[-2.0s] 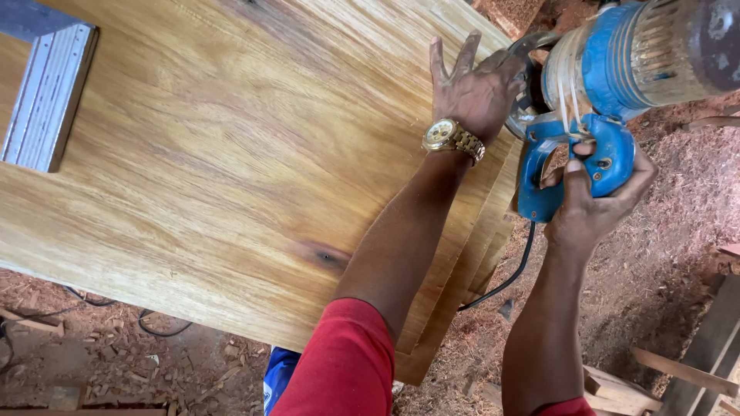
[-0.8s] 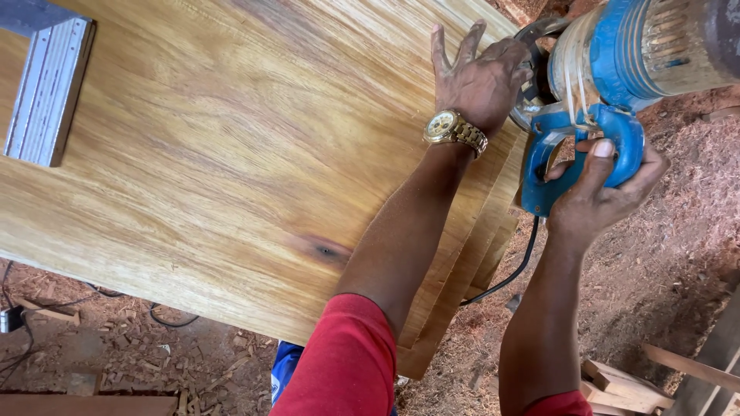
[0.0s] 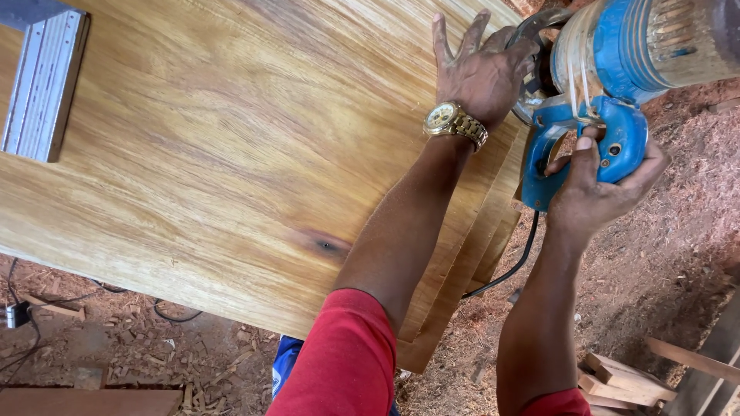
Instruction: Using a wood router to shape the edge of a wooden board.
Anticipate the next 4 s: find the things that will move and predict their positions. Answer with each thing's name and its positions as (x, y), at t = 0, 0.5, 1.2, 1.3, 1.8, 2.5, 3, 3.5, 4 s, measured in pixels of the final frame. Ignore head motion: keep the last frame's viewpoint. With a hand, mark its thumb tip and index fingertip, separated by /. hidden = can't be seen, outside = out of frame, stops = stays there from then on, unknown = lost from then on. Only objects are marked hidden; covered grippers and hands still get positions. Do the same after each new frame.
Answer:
right hand: (593, 132)/(629, 136) (592, 133)/(630, 137) (593, 143)/(623, 147) (596, 137)/(629, 141) (595, 135)/(624, 140) (592, 138)/(630, 137) (589, 142)/(629, 142) (590, 143)/(630, 147) (594, 146)/(624, 158)

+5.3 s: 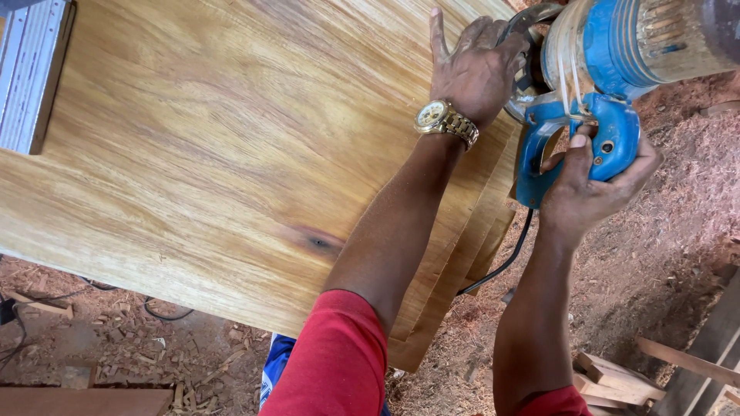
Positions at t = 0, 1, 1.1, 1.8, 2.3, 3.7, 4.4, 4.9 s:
left hand: (515, 57)/(520, 34) (520, 58)/(522, 38) (520, 57)/(523, 37) (516, 55)/(519, 35) (515, 55)/(519, 36) (522, 62)/(530, 50) (518, 70)/(532, 54) (519, 61)/(529, 47)
right hand: (587, 132)/(619, 132) (589, 137)/(622, 131) (587, 132)/(619, 131) (585, 136)/(616, 134) (586, 130)/(624, 127) (586, 139)/(625, 142) stops

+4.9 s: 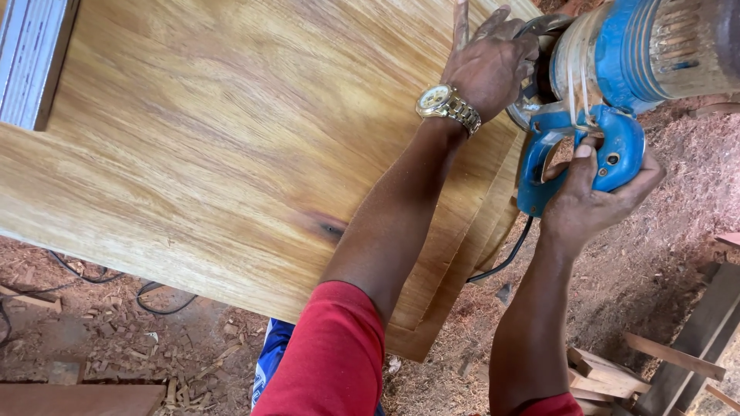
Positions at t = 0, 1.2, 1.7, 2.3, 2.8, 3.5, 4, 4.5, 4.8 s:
blue electric wood router: (615, 77) (622, 66) (624, 62) (621, 63) (616, 67) (613, 77) (612, 82) stops
left hand: (523, 65)/(533, 52) (521, 53)/(540, 33) (528, 54)/(538, 32) (523, 55)/(538, 40) (512, 59)/(534, 42) (517, 67)/(529, 53) (516, 72)/(530, 59) (504, 73)/(528, 64) (511, 76)/(534, 56)
right hand: (592, 142)/(629, 145) (595, 145)/(629, 145) (601, 144)/(632, 138) (591, 149)/(626, 143) (591, 140)/(627, 138) (554, 164)/(590, 143) (549, 171)/(564, 163) (553, 175)/(562, 171) (550, 175)/(567, 160)

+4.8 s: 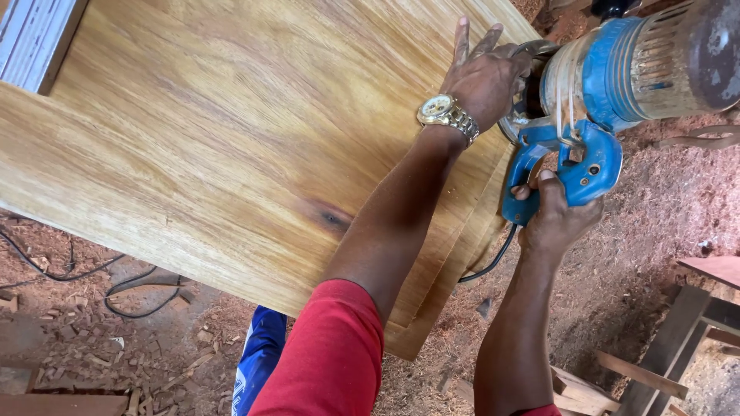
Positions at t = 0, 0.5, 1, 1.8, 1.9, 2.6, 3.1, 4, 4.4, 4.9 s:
left hand: (511, 84)/(532, 68) (494, 81)/(535, 54) (502, 78)/(533, 51) (517, 73)/(532, 54) (515, 72)/(532, 53) (515, 76)/(530, 58) (512, 78)/(525, 64) (514, 80)/(532, 59) (506, 78)/(525, 58) (513, 81)/(524, 53)

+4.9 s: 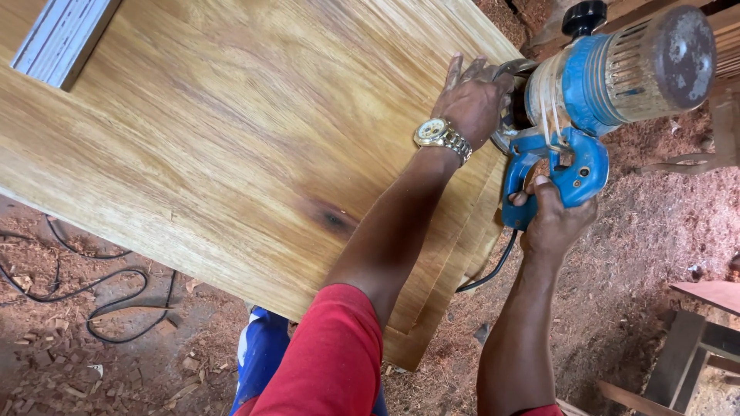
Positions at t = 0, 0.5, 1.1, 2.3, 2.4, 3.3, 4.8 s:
blue electric wood router: (585, 103) (586, 101) (585, 100) (605, 115) (606, 115) (603, 111) (588, 120)
left hand: (502, 101)/(510, 77) (498, 102)/(509, 78) (493, 98)/(504, 80) (520, 105)/(524, 86) (522, 107)/(520, 94) (519, 104)/(519, 92) (506, 110)/(509, 100)
right hand: (543, 178)/(549, 170) (542, 176)/(546, 171) (542, 178)/(543, 173) (557, 185)/(567, 178) (558, 184)/(571, 177) (556, 179)/(573, 170) (541, 189)/(546, 184)

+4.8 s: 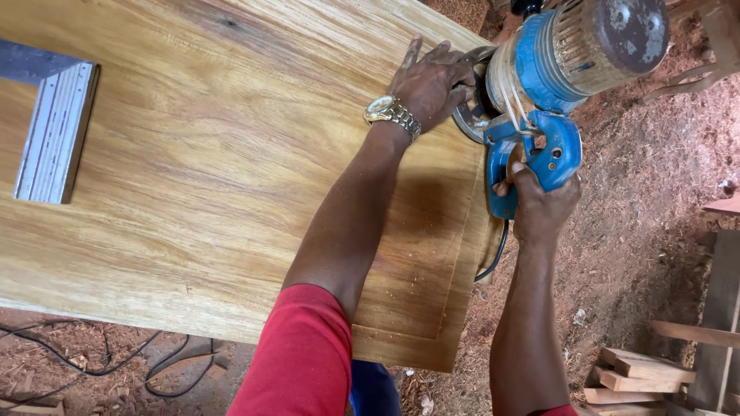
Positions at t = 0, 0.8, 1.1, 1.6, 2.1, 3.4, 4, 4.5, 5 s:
blue electric wood router: (548, 86) (550, 93) (550, 94) (551, 96) (546, 91) (540, 90) (541, 94) stops
right hand: (520, 163)/(522, 157) (520, 171)/(522, 166) (519, 170)/(522, 168) (516, 175)/(525, 166) (518, 170)/(525, 162) (512, 167)/(517, 159) (510, 173)/(514, 166) stops

